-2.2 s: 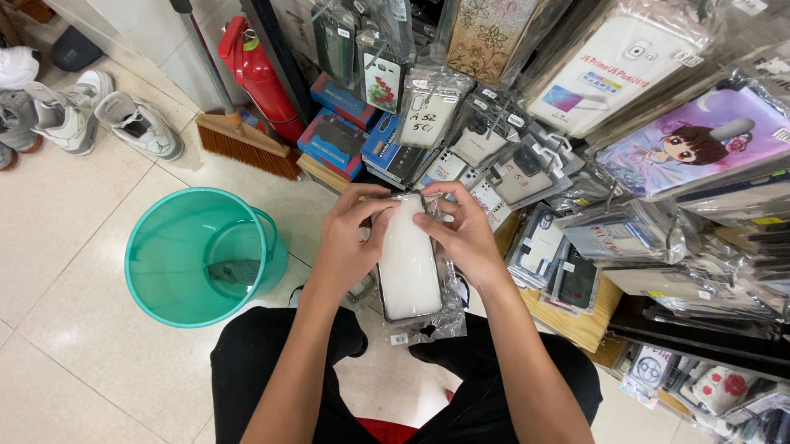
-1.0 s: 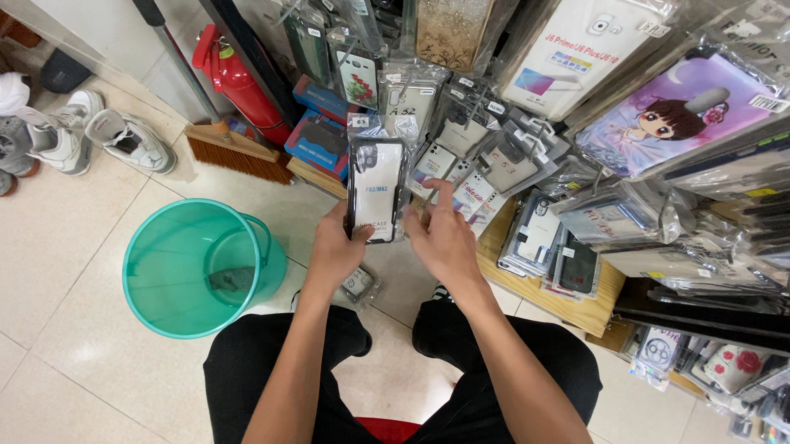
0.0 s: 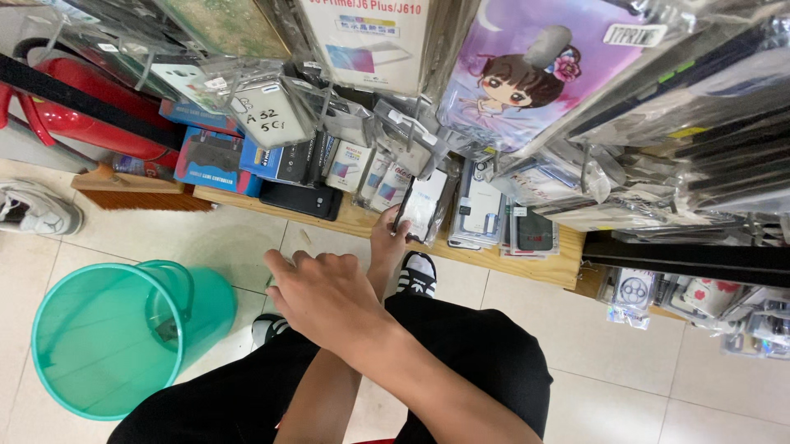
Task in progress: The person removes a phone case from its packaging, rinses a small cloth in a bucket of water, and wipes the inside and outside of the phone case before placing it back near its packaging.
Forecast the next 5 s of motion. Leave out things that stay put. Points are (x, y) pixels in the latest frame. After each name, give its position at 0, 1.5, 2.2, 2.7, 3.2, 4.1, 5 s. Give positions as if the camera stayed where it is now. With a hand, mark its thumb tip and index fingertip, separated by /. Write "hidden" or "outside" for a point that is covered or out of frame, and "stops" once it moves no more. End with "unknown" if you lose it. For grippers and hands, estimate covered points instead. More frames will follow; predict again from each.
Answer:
packaged black-edged phone case: (422, 203) (165, 263) stops
grey-green cloth: (167, 329) (167, 329) (167, 329) (167, 329) (167, 329) (167, 329) (197, 310)
clear phone case with dark rim: (263, 326) (263, 326) (239, 279) (219, 290) (154, 272) (304, 297) (242, 292)
clear plastic packaging sleeve: (263, 326) (263, 326) (239, 279) (219, 290) (154, 272) (303, 296) (242, 292)
left hand: (408, 222)/(402, 206) (307, 292)/(287, 305) (293, 298)/(298, 309) (268, 290)/(278, 299) (221, 265)/(218, 265) (101, 375)/(100, 371) (199, 332)/(181, 316)
right hand: (280, 288)/(278, 266) (308, 299)/(313, 291) (316, 292)/(322, 285) (297, 292)/(299, 284) (229, 269)/(247, 275) (323, 293)/(328, 276) (192, 306)/(193, 296)

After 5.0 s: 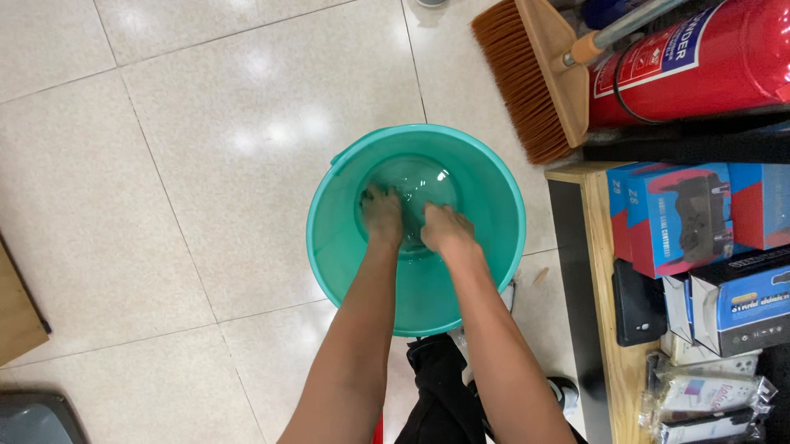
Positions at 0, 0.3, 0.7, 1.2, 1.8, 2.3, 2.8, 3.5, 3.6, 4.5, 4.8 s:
grey-green cloth: (401, 205) (411, 200) (416, 196) (422, 198) (420, 201) (423, 206) (414, 219) (442, 234) (442, 241) (432, 300) (428, 248)
left hand: (387, 230)/(389, 195) (401, 188)/(396, 185) (402, 187)/(399, 191) (404, 203)/(401, 182) (402, 188)/(401, 192) (399, 203)/(398, 207) (398, 193)/(407, 200) (453, 246)/(441, 257) (446, 253)/(431, 248) (460, 326)/(440, 255) (416, 245)/(411, 246)
right hand: (430, 228)/(428, 207) (416, 218)/(433, 197) (438, 177)/(440, 192) (432, 195)/(437, 209) (437, 195)/(431, 214) (423, 216)/(427, 224) (419, 199)/(414, 206) (449, 230)/(451, 230) (451, 209)/(471, 209) (459, 290)/(409, 238) (455, 240)/(447, 253)

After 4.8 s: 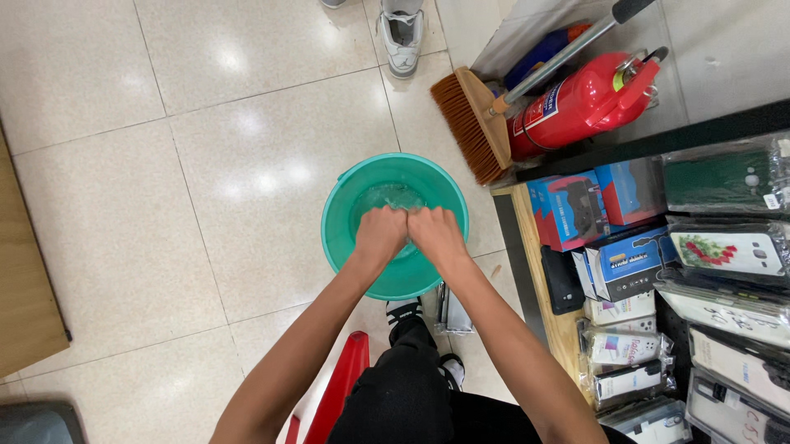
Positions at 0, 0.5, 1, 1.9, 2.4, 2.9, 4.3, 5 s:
grey-green cloth: (407, 227) (403, 222) (404, 222) (546, 307) (684, 396) (658, 409) (649, 410) (685, 416)
left hand: (399, 228)/(395, 230) (392, 213)/(390, 220) (387, 220)/(400, 206) (579, 294)/(535, 297) (735, 431)/(718, 355) (627, 374)/(679, 361) (665, 361)/(680, 362) outside
right hand: (425, 221)/(420, 230) (403, 225)/(414, 238) (401, 235)/(407, 226) (566, 316)/(562, 302) (681, 416)/(675, 406) (680, 431)/(692, 422) (667, 437)/(669, 435) (768, 421)/(696, 370)

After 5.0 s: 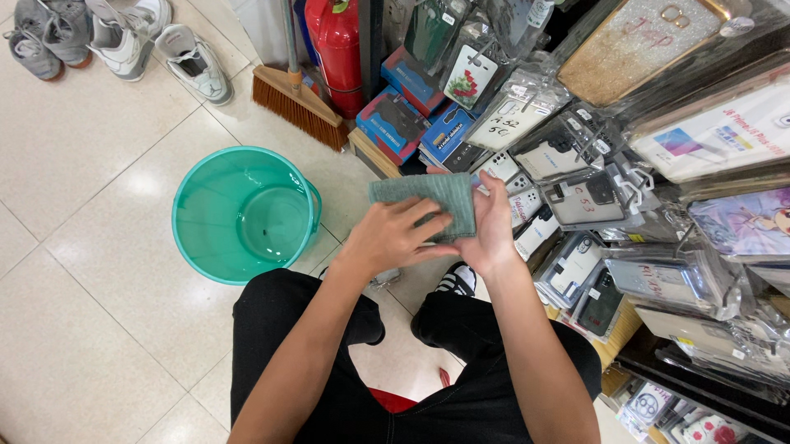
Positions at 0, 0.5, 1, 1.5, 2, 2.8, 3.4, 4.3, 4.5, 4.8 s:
grey-green cloth: (430, 205) (441, 193) (468, 186) (463, 189) (481, 204) (494, 218) (508, 215) (504, 217) (507, 217) (513, 217)
clear phone case with dark rim: (385, 275) (385, 275) (385, 275) (375, 256) (389, 230) (463, 179) (478, 171) (479, 176) (488, 171) (496, 166)
clear plastic packaging sleeve: (385, 275) (385, 275) (385, 275) (374, 253) (389, 227) (468, 169) (484, 162) (486, 167) (493, 164) (501, 159)
white foam insert: (379, 259) (379, 259) (379, 259) (374, 256) (389, 231) (462, 178) (477, 171) (478, 176) (487, 171) (495, 166)
left hand: (462, 250)/(452, 222) (433, 186)/(418, 166) (386, 224)/(373, 228) (384, 261)/(353, 260) (392, 237)/(376, 232) (433, 215)/(428, 176) (427, 213)/(435, 187) (419, 200)/(420, 218) (421, 205)/(422, 227) (416, 200)/(412, 216)
right hand: (480, 170)/(432, 170) (448, 177)/(443, 166) (486, 162)/(487, 169) (481, 168)/(486, 178) (494, 188)/(490, 156) (483, 176)/(490, 190) (499, 165)/(505, 183) (495, 168)/(504, 185) (510, 168)/(515, 186) (521, 167)/(527, 185)

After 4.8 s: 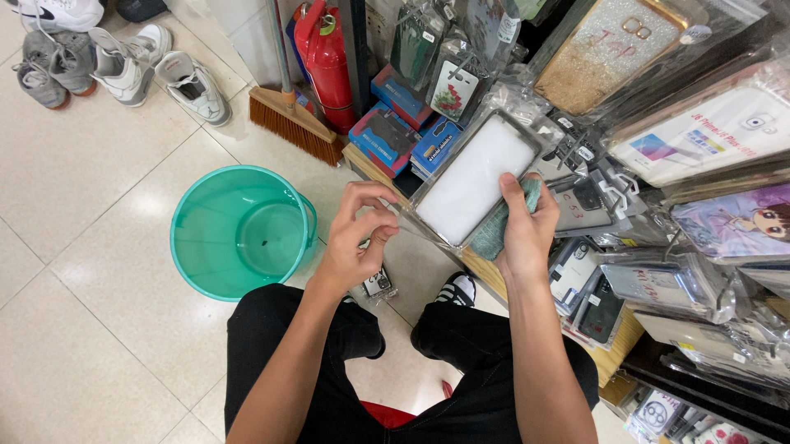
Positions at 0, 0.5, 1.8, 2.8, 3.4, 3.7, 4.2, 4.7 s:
grey-green cloth: (497, 227) (486, 219) (466, 225) (485, 214) (472, 229) (460, 242) stops
clear phone case with dark rim: (475, 178) (469, 169) (453, 167) (409, 168) (367, 145) (435, 184) (432, 186) (428, 196)
clear plastic packaging sleeve: (480, 170) (476, 162) (465, 163) (473, 152) (460, 166) (475, 203) (468, 198) (454, 195)
white foam insert: (475, 178) (469, 169) (453, 167) (409, 168) (367, 145) (435, 184) (431, 186) (423, 195)
left hand: (397, 214)/(394, 230) (425, 224)/(433, 198) (402, 203)/(398, 199) (353, 178)/(354, 176) (339, 182)/(303, 138) (402, 217)/(403, 178) (423, 224)/(415, 183) (425, 228)/(409, 186)
right hand: (503, 177)/(510, 195) (481, 182)/(500, 188) (461, 185)/(483, 171) (517, 164)/(511, 169) (466, 174)/(469, 174) (475, 199)/(482, 183) (462, 200)/(458, 193) (457, 203)/(453, 191)

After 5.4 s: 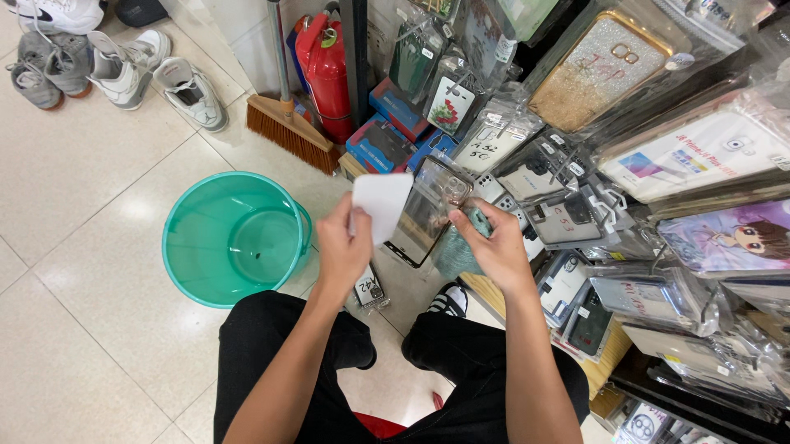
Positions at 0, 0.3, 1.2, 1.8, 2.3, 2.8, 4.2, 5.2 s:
grey-green cloth: (458, 249) (458, 251) (453, 251) (454, 262) (451, 211) (435, 213) (398, 263) (464, 208)
clear phone case with dark rim: (426, 212) (421, 215) (403, 211) (415, 224) (411, 222) (420, 227) (408, 221) (431, 248)
clear plastic packaging sleeve: (441, 201) (438, 204) (449, 223) (453, 229) (384, 279) (368, 267) (385, 290) (362, 265)
white foam insert: (380, 205) (376, 192) (395, 200) (413, 224) (409, 234) (417, 251) (406, 221) (427, 254)
left hand: (359, 212)/(375, 206) (353, 192)/(365, 183) (397, 210)/(394, 185) (405, 211)/(410, 218) (402, 216)/(401, 198) (404, 221)/(409, 193) (382, 202)/(397, 200) (417, 232)/(426, 204)
right hand: (451, 210)/(447, 211) (454, 213)/(452, 206) (445, 202)/(446, 197) (449, 209)/(446, 203) (460, 213)/(498, 188) (441, 217)/(443, 191) (415, 269)/(377, 249) (480, 207)/(462, 188)

